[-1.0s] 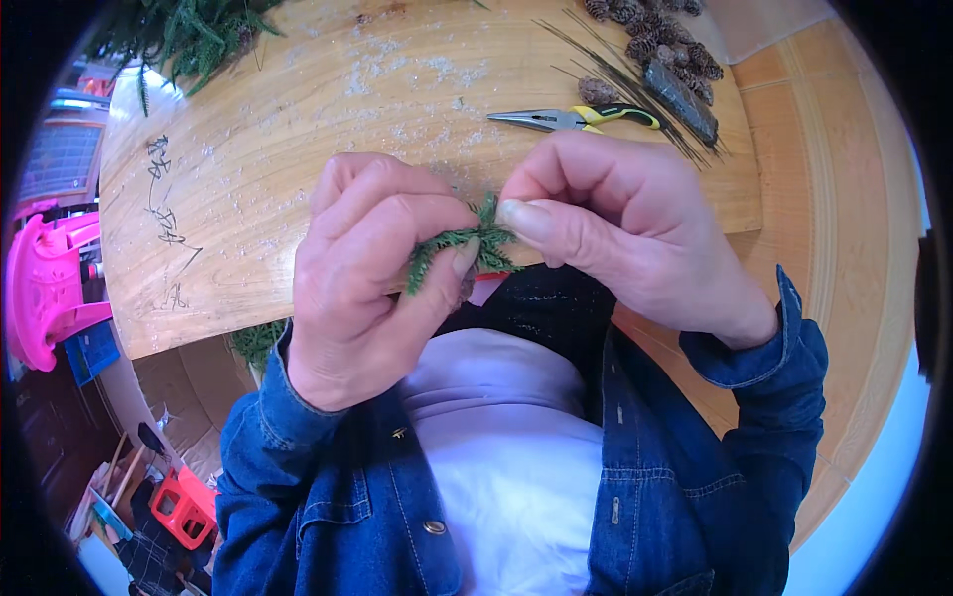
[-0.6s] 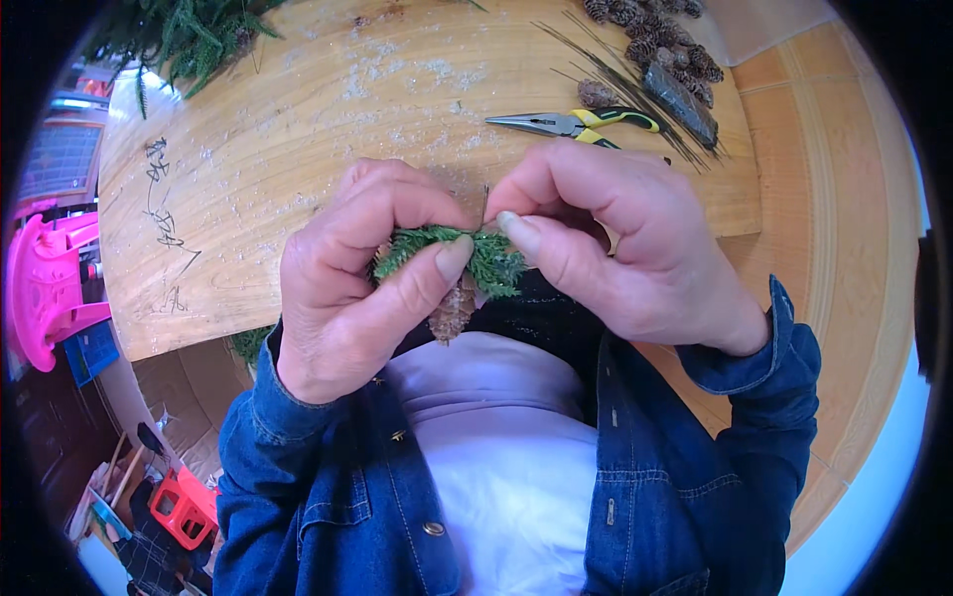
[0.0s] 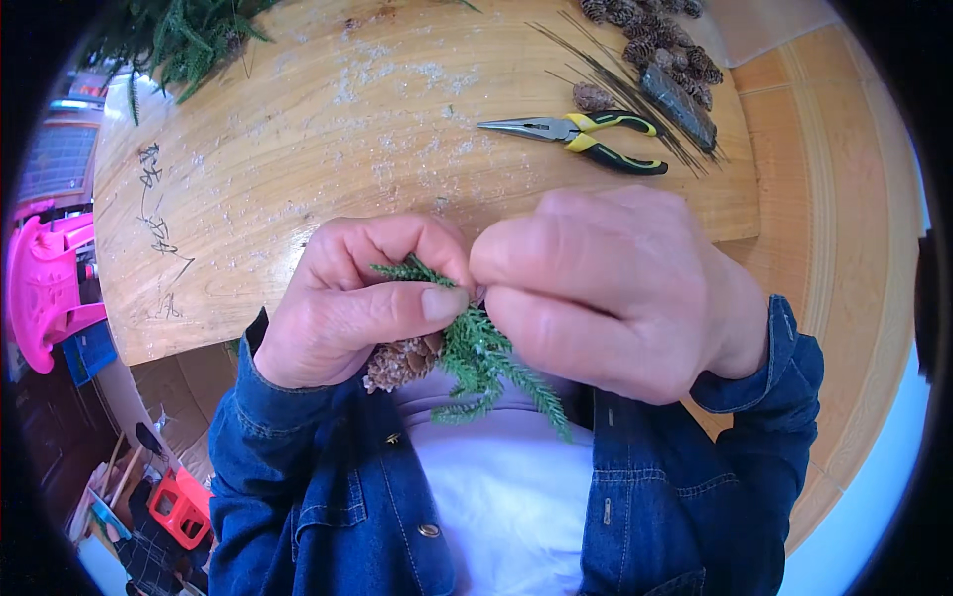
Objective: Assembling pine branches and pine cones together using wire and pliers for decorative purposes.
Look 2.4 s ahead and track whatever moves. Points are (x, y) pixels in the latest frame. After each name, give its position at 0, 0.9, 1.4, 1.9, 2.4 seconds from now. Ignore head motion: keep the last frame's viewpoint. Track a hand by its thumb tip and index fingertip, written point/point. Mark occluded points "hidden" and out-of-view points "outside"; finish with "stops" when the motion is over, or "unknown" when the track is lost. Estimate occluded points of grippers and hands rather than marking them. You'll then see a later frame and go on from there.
green pine sprig bundle with pine cone and wire: (454, 334) (450, 308) (451, 367) (467, 307) (448, 294)
small brown pine cone: (593, 97) (593, 97) (593, 97) (593, 97) (571, 41)
left hand: (456, 290)/(472, 282) (444, 290)/(441, 271) (467, 351)/(474, 336) (474, 309)/(473, 287) (426, 271)/(434, 252)
right hand: (530, 329)/(518, 301) (542, 266)/(538, 237) (548, 359)/(531, 352) (601, 147)/(610, 127) (597, 61)/(611, 43)

